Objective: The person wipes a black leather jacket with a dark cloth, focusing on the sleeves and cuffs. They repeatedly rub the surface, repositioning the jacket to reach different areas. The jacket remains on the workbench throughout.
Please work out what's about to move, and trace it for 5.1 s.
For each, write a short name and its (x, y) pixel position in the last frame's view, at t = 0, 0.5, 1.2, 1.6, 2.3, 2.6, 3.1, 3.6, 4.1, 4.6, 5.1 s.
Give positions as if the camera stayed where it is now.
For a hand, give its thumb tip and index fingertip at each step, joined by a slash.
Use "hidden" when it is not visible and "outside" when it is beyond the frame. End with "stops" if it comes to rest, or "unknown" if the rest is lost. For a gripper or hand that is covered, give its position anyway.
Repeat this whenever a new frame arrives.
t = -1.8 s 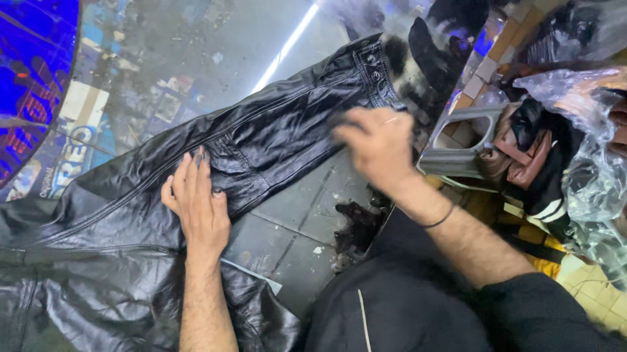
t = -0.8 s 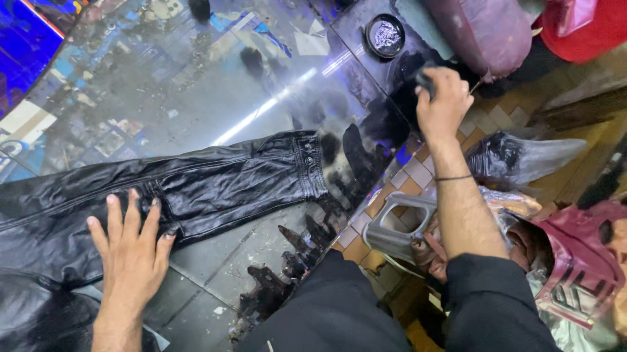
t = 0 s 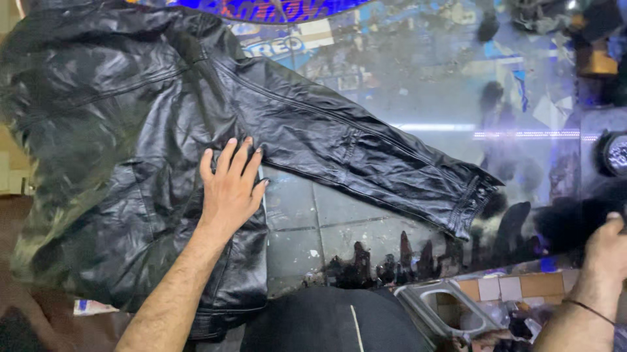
black leather jacket: (191, 137) (173, 144) (156, 118) (153, 110) (150, 105) (140, 104) (128, 112) (115, 109) (115, 121) (109, 120) (127, 115)
small dark wiping cloth: (621, 217) (352, 162) (302, 119) (292, 113) (341, 122) (328, 119) (265, 108) (229, 100) (204, 82) (202, 65) (280, 111)
left hand: (266, 184)/(259, 154) (256, 163)/(264, 124) (240, 155)/(243, 84) (237, 154)/(239, 80) (237, 135)/(234, 79) (215, 99)/(217, 63) (210, 99)/(200, 55) (173, 76)/(161, 44) (169, 75)/(152, 35) (166, 72)/(161, 37) (177, 75)/(179, 42)
right hand: (602, 216)/(613, 209) (354, 181)/(358, 164) (296, 119)/(300, 106) (287, 118)/(292, 105) (328, 129)/(332, 116) (311, 123)/(318, 111) (260, 111)/(266, 98) (233, 108)/(236, 93) (202, 90)/(203, 74) (197, 77)/(192, 57) (273, 122)/(272, 107)

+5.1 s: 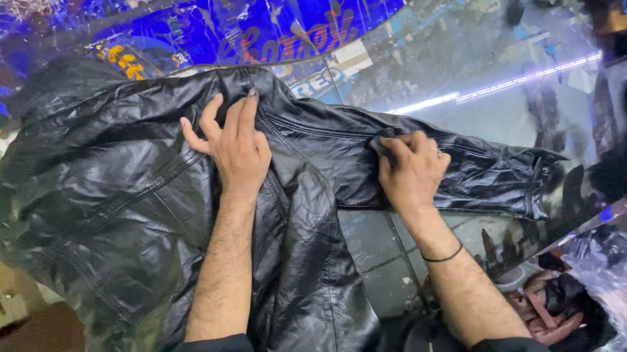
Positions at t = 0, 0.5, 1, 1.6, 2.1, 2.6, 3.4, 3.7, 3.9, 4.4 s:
black leather jacket: (211, 196) (276, 180) (279, 192) (247, 196) (237, 217) (231, 230) (235, 239) (230, 241) (232, 242) (235, 244)
small dark wiping cloth: (384, 144) (379, 151) (476, 162) (377, 131) (315, 146) (316, 167) (314, 155) (312, 166) (314, 187) (348, 171)
left hand: (251, 131)/(253, 94) (247, 129)/(259, 99) (244, 131)/(258, 104) (339, 192)/(329, 179) (325, 196)/(315, 188) (315, 198)/(304, 190) (314, 205)/(301, 194) (308, 208)/(297, 192) (308, 207)/(297, 192) (312, 211)/(302, 198)
right hand: (376, 156)/(376, 142) (383, 168)/(384, 149) (454, 169)/(463, 153) (382, 149)/(367, 145) (327, 149)/(315, 155) (344, 169)/(328, 173) (330, 165)/(314, 165) (327, 177)/(314, 178) (325, 177)/(313, 180) (361, 172)/(345, 180)

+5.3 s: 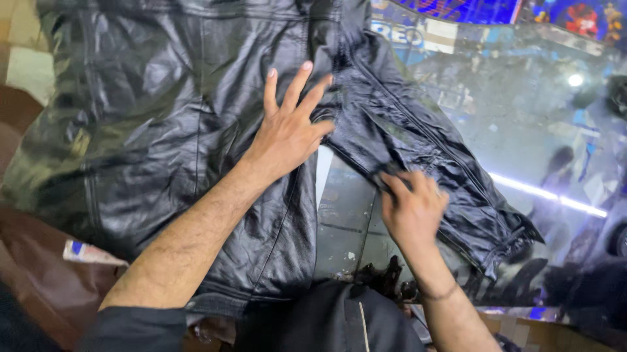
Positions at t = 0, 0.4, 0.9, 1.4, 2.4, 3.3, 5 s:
black leather jacket: (240, 122) (253, 108) (266, 88) (264, 82) (253, 76) (254, 67) (274, 85)
small dark wiping cloth: (388, 179) (363, 149) (446, 166) (402, 114) (368, 108) (343, 84) (373, 81)
left hand: (321, 142)/(324, 134) (323, 140)/(325, 135) (324, 133)/(329, 127) (324, 132)/(332, 127) (315, 129)/(330, 103) (317, 126)/(328, 103) outside
right hand: (385, 194)/(383, 178) (355, 165)/(360, 149) (432, 180)/(434, 166) (408, 129)/(396, 120) (365, 127)/(359, 114) (361, 105)/(350, 96) (370, 98)/(367, 78)

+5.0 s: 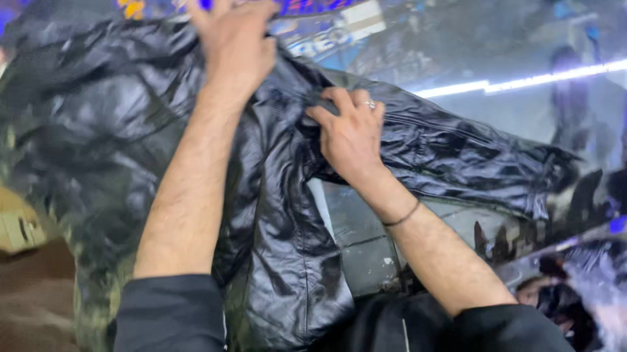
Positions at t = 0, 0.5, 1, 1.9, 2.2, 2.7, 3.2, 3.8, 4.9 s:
black leather jacket: (240, 166) (238, 154) (255, 142) (311, 170) (311, 170) (253, 177) (288, 142) (367, 89) (263, 147)
small dark wiping cloth: (321, 110) (400, 147) (442, 134) (604, 189) (617, 191) outside outside outside outside
left hand: (261, 39)/(265, 6) (259, 44)/(256, 7) (270, 38)/(265, 8) (434, 275)/(443, 247) (471, 302)/(490, 275) (497, 216)/(510, 204) (492, 199)/(497, 180) (488, 106)/(488, 90) (463, 204)/(477, 194)
right hand: (328, 126)/(313, 112) (430, 154)/(413, 146) (436, 155)/(426, 141) (592, 202)/(606, 191) (604, 199)/(622, 187) outside outside outside outside

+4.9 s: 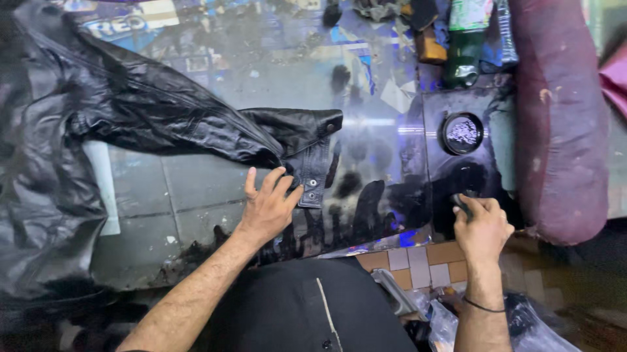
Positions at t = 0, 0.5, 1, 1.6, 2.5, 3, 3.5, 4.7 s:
black leather jacket: (69, 108) (48, 139) (64, 145) (64, 152) (75, 158) (82, 159) (75, 151) (60, 124)
small dark wiping cloth: (462, 204) (413, 191) (326, 160) (341, 153) (325, 173) (325, 174) (310, 213) (323, 167)
left hand: (291, 198)/(301, 187) (305, 205)/(300, 179) (294, 201)/(293, 180) (294, 200)/(294, 179) (287, 196)/(291, 178) (285, 204)/(290, 178) (284, 206)/(294, 180) (279, 205)/(288, 180)
right hand: (465, 210)/(468, 201) (411, 197)/(417, 183) (324, 184)/(312, 170) (336, 178)/(326, 163) (317, 191)/(311, 176) (320, 190)/(313, 176) (318, 224)/(302, 213) (325, 180)/(319, 164)

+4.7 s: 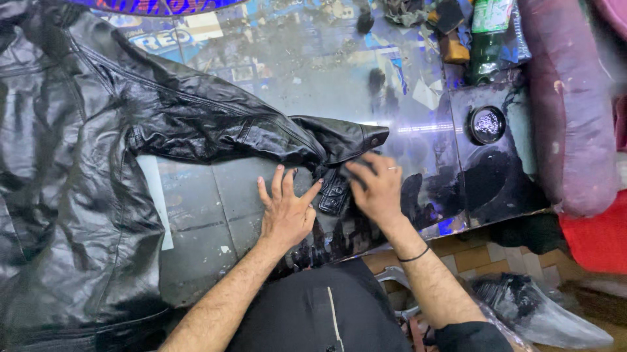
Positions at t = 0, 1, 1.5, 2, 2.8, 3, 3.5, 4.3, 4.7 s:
black leather jacket: (98, 137) (133, 107) (126, 101) (126, 105) (111, 114) (104, 119) (104, 122) (102, 143) (100, 153)
small dark wiping cloth: (353, 170) (393, 201) (379, 157) (357, 186) (378, 198) (368, 170) (368, 164) (370, 155) (369, 144)
left hand: (310, 209)/(318, 184) (346, 149)/(359, 145) (349, 157)/(350, 153) (350, 157)/(347, 153) (334, 172)/(345, 162) (343, 161)/(345, 156) (336, 175)/(340, 159) (341, 158)/(339, 151) (339, 150)/(342, 141)
right hand: (354, 182)/(348, 167) (392, 209)/(404, 191) (375, 174)/(374, 159) (367, 194)/(354, 181) (369, 213)/(368, 193) (369, 187)/(364, 170) (366, 182)/(358, 171) (369, 176)/(363, 160) (368, 163)/(363, 147)

